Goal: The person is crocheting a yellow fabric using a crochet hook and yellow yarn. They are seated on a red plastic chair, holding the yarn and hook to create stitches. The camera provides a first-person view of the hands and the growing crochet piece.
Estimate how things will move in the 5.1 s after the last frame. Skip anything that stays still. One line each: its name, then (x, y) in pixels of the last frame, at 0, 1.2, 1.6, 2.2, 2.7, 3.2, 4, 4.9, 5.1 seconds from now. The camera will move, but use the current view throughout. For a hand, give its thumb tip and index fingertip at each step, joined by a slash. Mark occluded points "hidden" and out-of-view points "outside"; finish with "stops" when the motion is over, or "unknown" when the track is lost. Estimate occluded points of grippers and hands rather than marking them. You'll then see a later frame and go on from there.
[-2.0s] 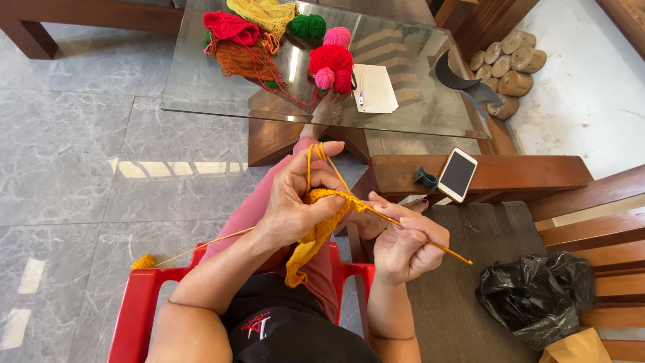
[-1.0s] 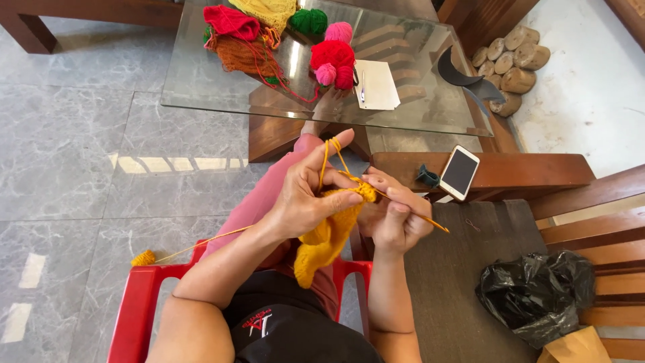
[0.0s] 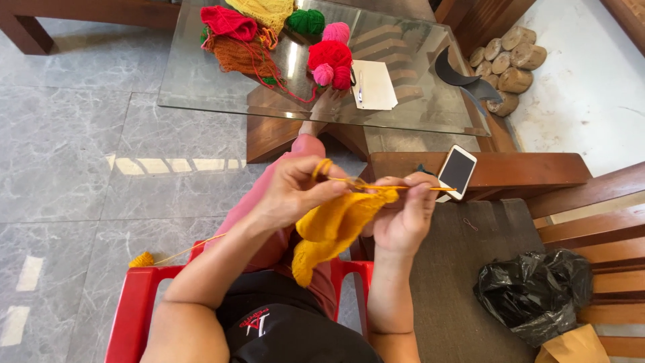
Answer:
orange-gold crochet hook: (395, 188) (389, 161) (360, 177) (379, 175) (387, 181) (392, 178) (385, 162) (389, 168) (396, 168)
yellow crocheted fabric: (331, 227) (323, 216) (321, 225) (307, 219) (303, 220) (298, 223) (318, 223) (313, 222) (312, 221)
left hand: (346, 187)/(348, 179) (350, 160)/(307, 102) (341, 163)/(295, 109) (334, 162)/(294, 101) (329, 168)/(310, 104) (331, 179)/(330, 121) (334, 180)/(338, 133) (337, 179)/(336, 137) (336, 177)/(335, 137)
right hand: (428, 187)/(410, 184) (389, 154)/(380, 153) (346, 163)/(352, 157) (382, 176)/(373, 164) (394, 184)/(381, 173) (408, 179)/(392, 173) (400, 163)/(385, 159) (410, 165)/(393, 163) (417, 166)/(399, 163)

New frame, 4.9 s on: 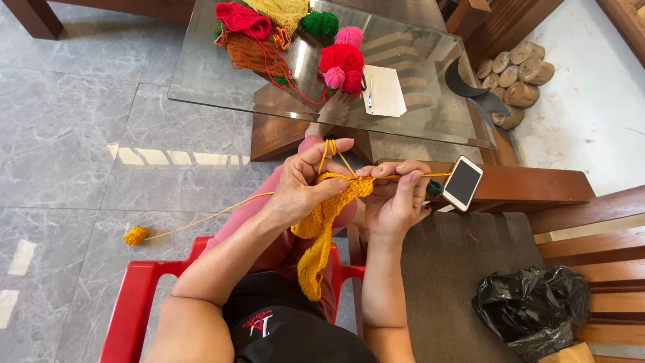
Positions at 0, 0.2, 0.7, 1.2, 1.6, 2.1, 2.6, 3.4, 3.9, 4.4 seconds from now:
orange-gold crochet hook: (399, 176) (407, 178) (411, 184) (398, 207) (371, 192) (408, 210) (405, 182) (378, 193) (400, 207) (411, 221)
yellow crocheted fabric: (321, 227) (320, 225) (322, 225) (322, 232) (329, 220) (320, 221) (336, 220) (333, 235) (331, 226) (323, 226)
left hand: (348, 185)/(348, 142) (347, 183)/(348, 143) (346, 182)/(348, 143) (355, 180)/(355, 150) (356, 179)/(349, 133) (352, 178)/(350, 144) (360, 185)/(361, 162) (370, 186)/(342, 122) (361, 188)/(333, 114) (356, 189)/(345, 127)
right hand: (421, 175)/(404, 172) (429, 177)/(411, 172) (425, 186)/(407, 180) (396, 204)/(387, 190) (364, 198)/(363, 184) (416, 208)/(402, 201) (424, 185)/(405, 180) (368, 194)/(372, 187) (405, 214)/(393, 196) (412, 222)/(400, 207)

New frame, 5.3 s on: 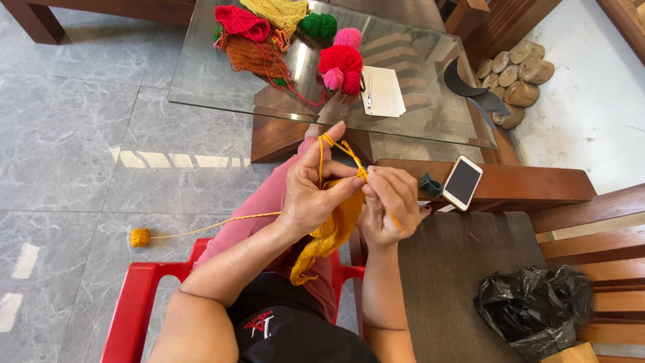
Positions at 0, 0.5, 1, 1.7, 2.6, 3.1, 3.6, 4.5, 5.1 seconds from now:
orange-gold crochet hook: (373, 187) (392, 198) (403, 208) (390, 195) (412, 187) (410, 193) (381, 196) (410, 190) (416, 198)
left hand: (362, 181)/(340, 127) (352, 174)/(339, 128) (347, 176)/(342, 133) (364, 191)/(346, 137) (356, 189)/(337, 126) (353, 188)/(336, 128) (360, 189)/(319, 130) (355, 189)/(322, 120) (355, 192)/(335, 124)
right hand: (364, 185)/(368, 179) (390, 203)/(386, 188) (400, 212)/(395, 197) (391, 202)/(384, 188) (425, 189)/(413, 184) (418, 195)/(412, 187) (381, 201)/(376, 191) (425, 194)/(415, 184) (422, 202)/(418, 192)

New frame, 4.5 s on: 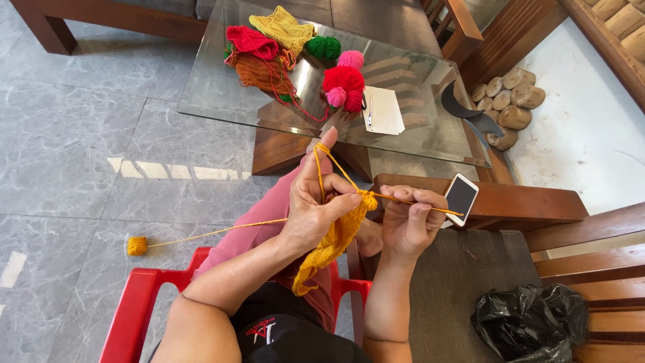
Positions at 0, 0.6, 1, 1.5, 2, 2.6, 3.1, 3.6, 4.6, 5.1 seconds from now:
orange-gold crochet hook: (411, 203) (417, 210) (420, 218) (415, 221) (416, 221) (405, 207) (391, 206) (391, 210) (403, 219) (411, 223)
yellow crocheted fabric: (335, 238) (331, 239) (329, 240) (327, 240) (325, 239) (337, 244) (336, 246) (334, 234) (321, 236) (320, 240)
left hand: (361, 198)/(331, 133) (360, 202)/(343, 138) (359, 205)/(354, 143) (357, 202)/(333, 134) (351, 202)/(343, 139) (367, 207)/(345, 146) (368, 204)/(339, 139) (353, 190)/(334, 135) (346, 191)/(345, 144) (354, 205)/(361, 157)
right hand: (426, 207)/(417, 197) (423, 214)/(419, 205) (422, 218)/(418, 212) (413, 221)/(409, 215) (415, 221)/(410, 215) (410, 212)/(410, 203) (392, 211)/(385, 201) (383, 213)/(379, 203) (408, 226)/(400, 216) (413, 225)/(409, 218)

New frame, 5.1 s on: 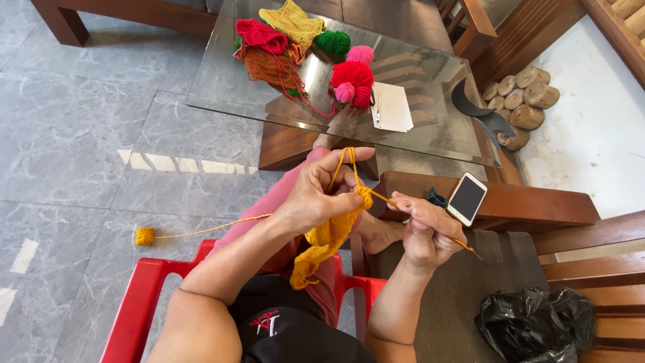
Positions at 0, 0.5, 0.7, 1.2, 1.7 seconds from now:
orange-gold crochet hook: (418, 220) (414, 222) (417, 222) (413, 234) (413, 203)
yellow crocheted fabric: (326, 235) (314, 240) (314, 243) (319, 255) (325, 240)
left hand: (360, 200)/(369, 152) (357, 202)/(369, 154) (360, 203)/(367, 155) (346, 216)/(374, 183) (369, 207)/(365, 153)
right hand: (420, 222)/(416, 215) (415, 225)/(408, 219) (416, 224)/(410, 218) (413, 240)/(407, 235) (422, 204)/(413, 197)

